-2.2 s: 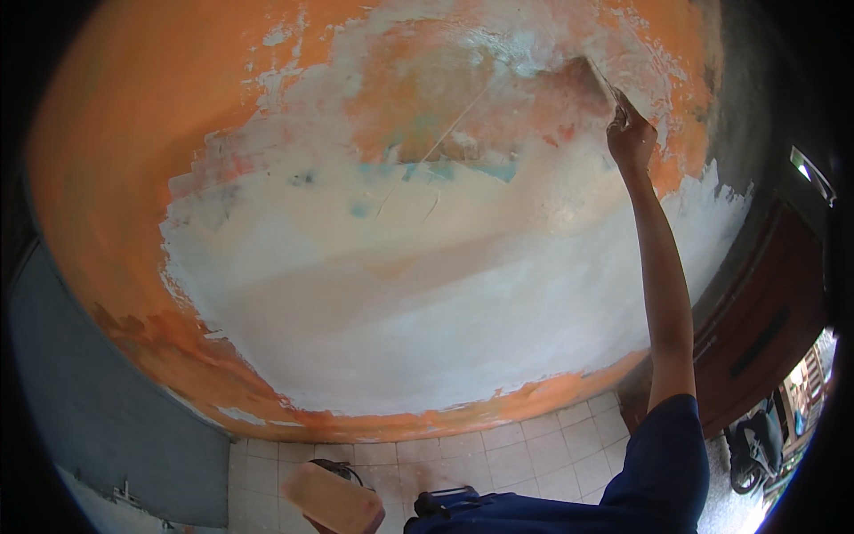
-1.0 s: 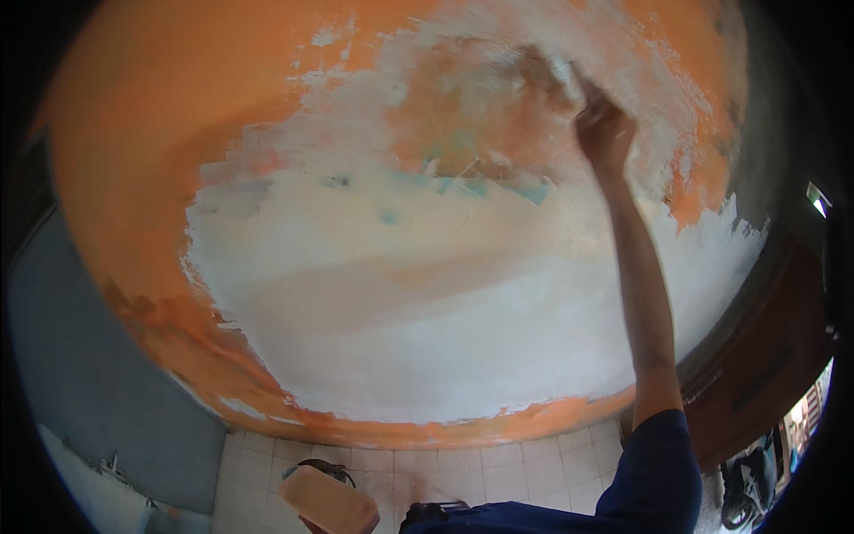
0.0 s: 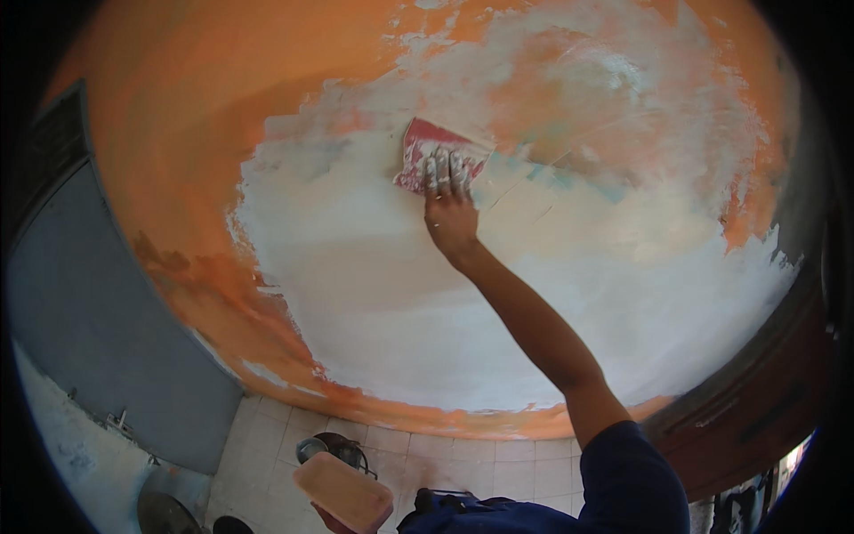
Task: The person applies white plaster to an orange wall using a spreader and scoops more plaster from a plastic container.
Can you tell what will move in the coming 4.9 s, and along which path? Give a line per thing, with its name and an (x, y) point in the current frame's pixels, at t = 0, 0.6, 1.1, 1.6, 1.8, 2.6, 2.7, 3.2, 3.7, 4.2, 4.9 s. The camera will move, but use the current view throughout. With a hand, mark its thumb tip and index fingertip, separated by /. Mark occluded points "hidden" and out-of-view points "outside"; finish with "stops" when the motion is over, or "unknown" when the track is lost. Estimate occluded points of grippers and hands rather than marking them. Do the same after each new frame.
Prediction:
red plaster spreader: (438, 156) (421, 150) (437, 196) (413, 287) (437, 237) (506, 241) (571, 193) (486, 277) (447, 320) (586, 232) (682, 187)
plastic container of plaster: (343, 491) (323, 503) (325, 505) (323, 506) (320, 512) (320, 509) (321, 508) (323, 503) (326, 503) (337, 506) (374, 496)
left hand: (312, 504)/(328, 473) (299, 518)/(307, 491) (298, 517)/(312, 491) (300, 524)/(306, 497) (293, 524)/(304, 499) (292, 521)/(304, 495) (293, 519)/(309, 492) (296, 514)/(307, 491) (300, 513)/(312, 488) (306, 517)/(320, 493) (343, 512)/(359, 483)
right hand: (433, 196)/(433, 162) (420, 191)/(417, 158) (448, 233)/(435, 204) (422, 306)/(408, 284) (449, 270)/(436, 243) (514, 276)/(513, 249) (565, 227)/(569, 206) (499, 309)/(492, 286) (458, 340)/(446, 322) (580, 266)/(582, 246) (678, 206)/(687, 182)

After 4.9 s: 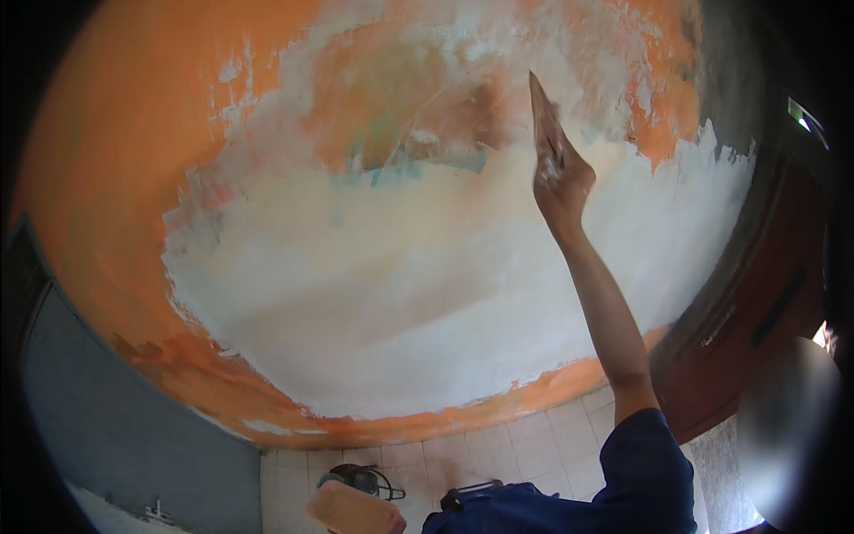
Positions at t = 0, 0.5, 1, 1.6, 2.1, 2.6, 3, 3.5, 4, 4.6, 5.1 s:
red plaster spreader: (544, 123) (361, 95) (352, 57) (467, 340) (521, 427) (488, 442) (478, 444) (470, 458) (484, 459) (516, 396) (454, 43)
plastic container of plaster: (356, 511) (372, 483) (362, 487) (393, 476) (469, 463) (473, 471) (474, 470) (473, 469) (477, 468) (470, 436) (447, 429)
left hand: (331, 531)/(340, 502) (340, 496)/(355, 468) (335, 509)/(345, 476) (352, 479)/(369, 453) (430, 455)/(452, 436) (431, 465)/(455, 443) (431, 466)/(451, 445) (426, 465)/(447, 444) (428, 462)/(450, 441) (427, 435)/(452, 416) (401, 434)/(427, 411)
right hand: (547, 145)/(549, 115) (349, 144)/(341, 129) (330, 99)/(335, 95) (495, 337)/(478, 329) (533, 428)/(537, 418) (500, 452)/(502, 430) (488, 467)/(486, 429) (482, 473)/(481, 445) (496, 455)/(494, 447) (538, 392)/(521, 383) (485, 61)/(467, 35)

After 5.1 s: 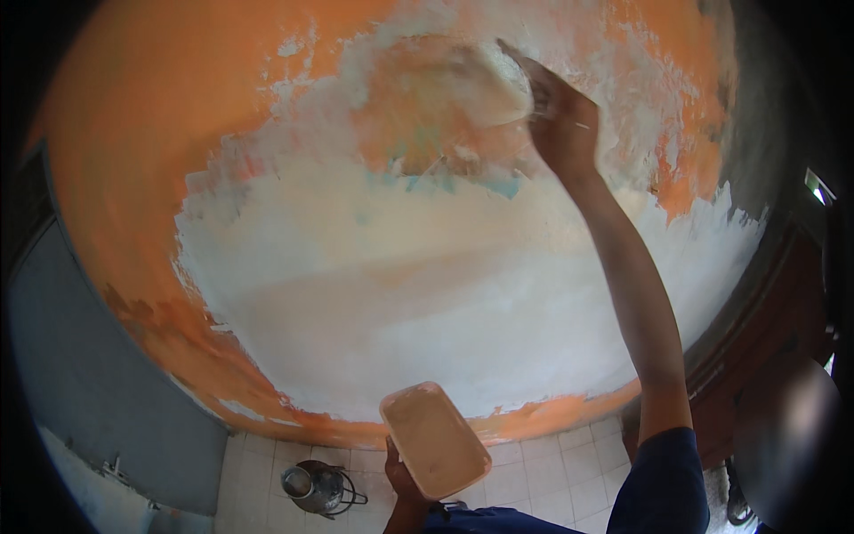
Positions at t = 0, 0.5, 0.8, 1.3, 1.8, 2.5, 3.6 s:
red plaster spreader: (514, 73) (421, 97) (425, 89) (426, 78) (453, 49) (387, 125) (439, 100)
plastic container of plaster: (435, 441) (402, 443) (399, 444) (386, 451) (372, 454) (365, 455) (359, 468)
left hand: (388, 439)/(417, 421) (363, 445)/(388, 427) (360, 444)/(383, 425) (351, 452)/(376, 431) (341, 458)/(365, 433) (332, 454)/(357, 431) (330, 473)/(348, 448)
right hand: (539, 96)/(527, 68) (432, 140)/(421, 108) (410, 134)/(410, 126) (414, 126)/(414, 123) (458, 80)/(455, 50) (376, 175)/(375, 140) (453, 138)/(445, 97)

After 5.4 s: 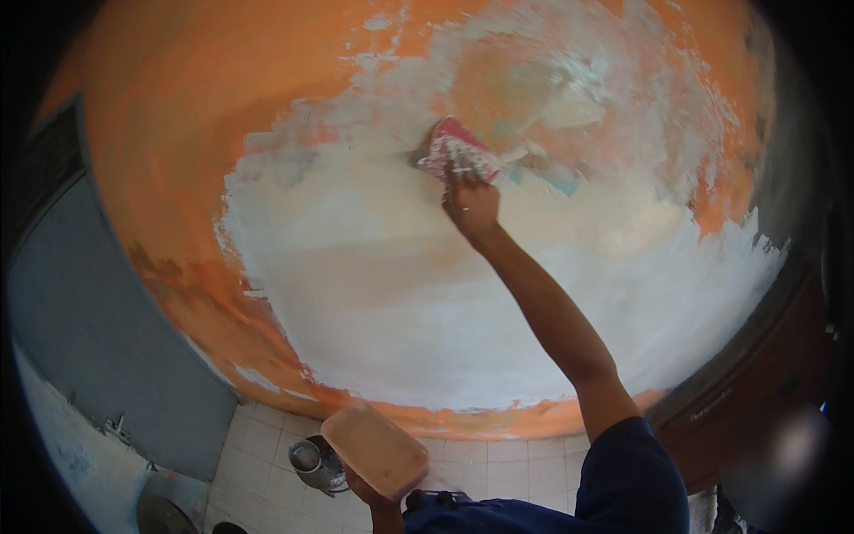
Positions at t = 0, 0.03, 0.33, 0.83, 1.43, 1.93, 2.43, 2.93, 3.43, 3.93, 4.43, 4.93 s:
red plaster spreader: (458, 152) (451, 156) (486, 116) (400, 230) (513, 99) (410, 180) (415, 189) (578, 54) (495, 52) (406, 158) (427, 147) (548, 30)
plastic container of plaster: (375, 451) (374, 451) (376, 451) (366, 452) (352, 464) (351, 448) (340, 458) (335, 463) (341, 449) (337, 442) (343, 449) (330, 452)
left hand: (344, 456)/(367, 433) (344, 455)/(368, 432) (346, 457)/(368, 432) (340, 462)/(358, 438) (321, 476)/(336, 452) (319, 453)/(335, 428) (314, 465)/(330, 442) (311, 464)/(324, 441) (311, 455)/(323, 434) (307, 448)/(330, 424) (314, 458)/(325, 432) (295, 455)/(314, 432)
right hand: (453, 191)/(451, 153) (444, 197)/(443, 158) (489, 139)/(493, 109) (393, 261)/(393, 233) (511, 132)/(516, 97) (429, 205)/(419, 182) (415, 215)/(405, 192) (568, 82)/(567, 70) (503, 77)/(499, 58) (419, 181)/(417, 166) (428, 180)/(415, 153) (553, 47)/(552, 28)

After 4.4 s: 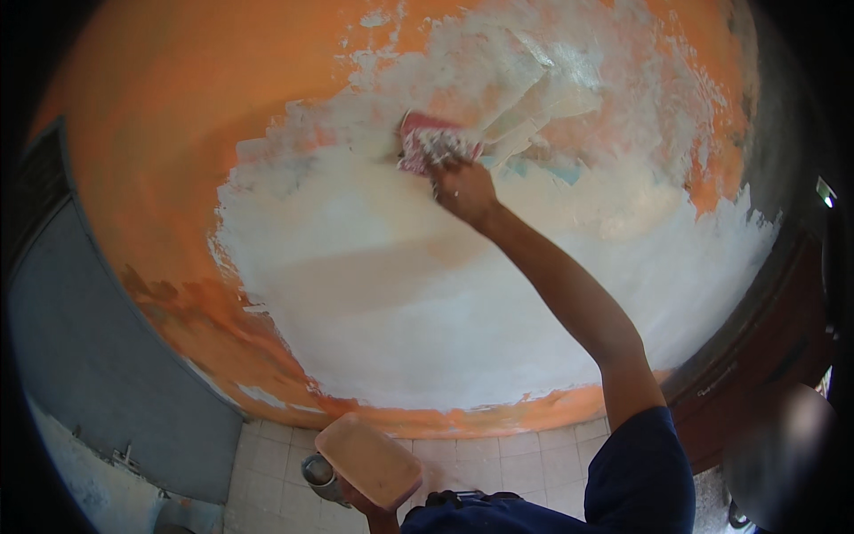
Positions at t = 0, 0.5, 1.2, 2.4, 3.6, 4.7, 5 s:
red plaster spreader: (436, 143) (552, 22) (454, 169) (482, 140) (432, 248) (437, 141) (376, 223)
plastic container of plaster: (368, 461) (354, 465) (365, 459) (354, 452) (338, 478) (332, 481) (331, 482)
left hand: (339, 474)/(348, 445) (318, 472)/(335, 446) (331, 468)/(347, 443) (323, 463)/(335, 440) (312, 491)/(319, 466) (311, 493)/(313, 469) (311, 494)/(309, 469)
right hand: (439, 177)/(424, 149) (557, 39)/(556, 21) (438, 207)/(442, 176) (497, 170)/(495, 138) (433, 282)/(428, 263) (428, 179)/(426, 151) (370, 260)/(366, 232)

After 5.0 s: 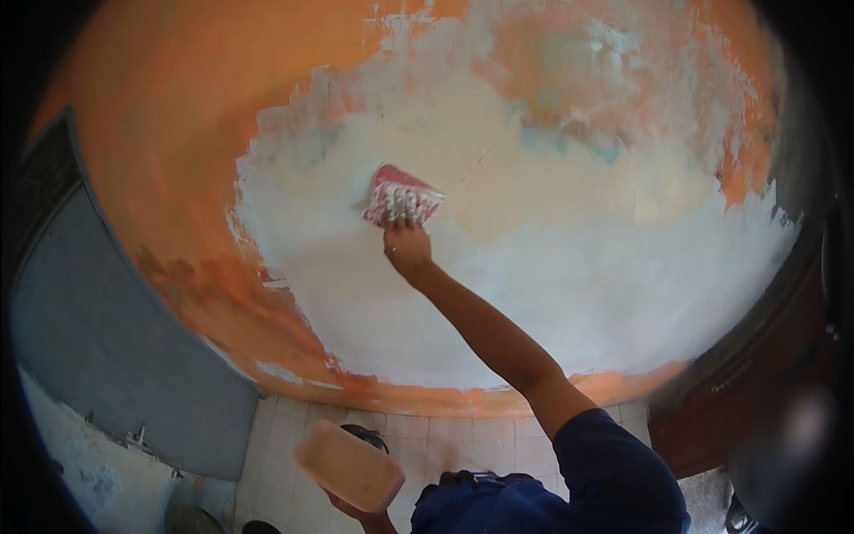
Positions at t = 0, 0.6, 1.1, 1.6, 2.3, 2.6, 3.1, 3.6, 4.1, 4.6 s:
red plaster spreader: (402, 198) (500, 151) (464, 129) (389, 237) (427, 236) (540, 97) (615, 19) (654, 61) (518, 122) (531, 74)
plastic container of plaster: (348, 467) (346, 479) (345, 475) (350, 470) (348, 464) (345, 465) (339, 467) (365, 450) (377, 436) (383, 447)
right hand: (394, 236)/(391, 207) (495, 190)/(495, 167) (468, 166)/(468, 142) (389, 261)/(381, 240) (431, 264)/(419, 242) (556, 121)/(557, 103) (624, 44)/(622, 25) (668, 75)/(664, 55) (531, 158)/(530, 129) (521, 121)/(529, 79)

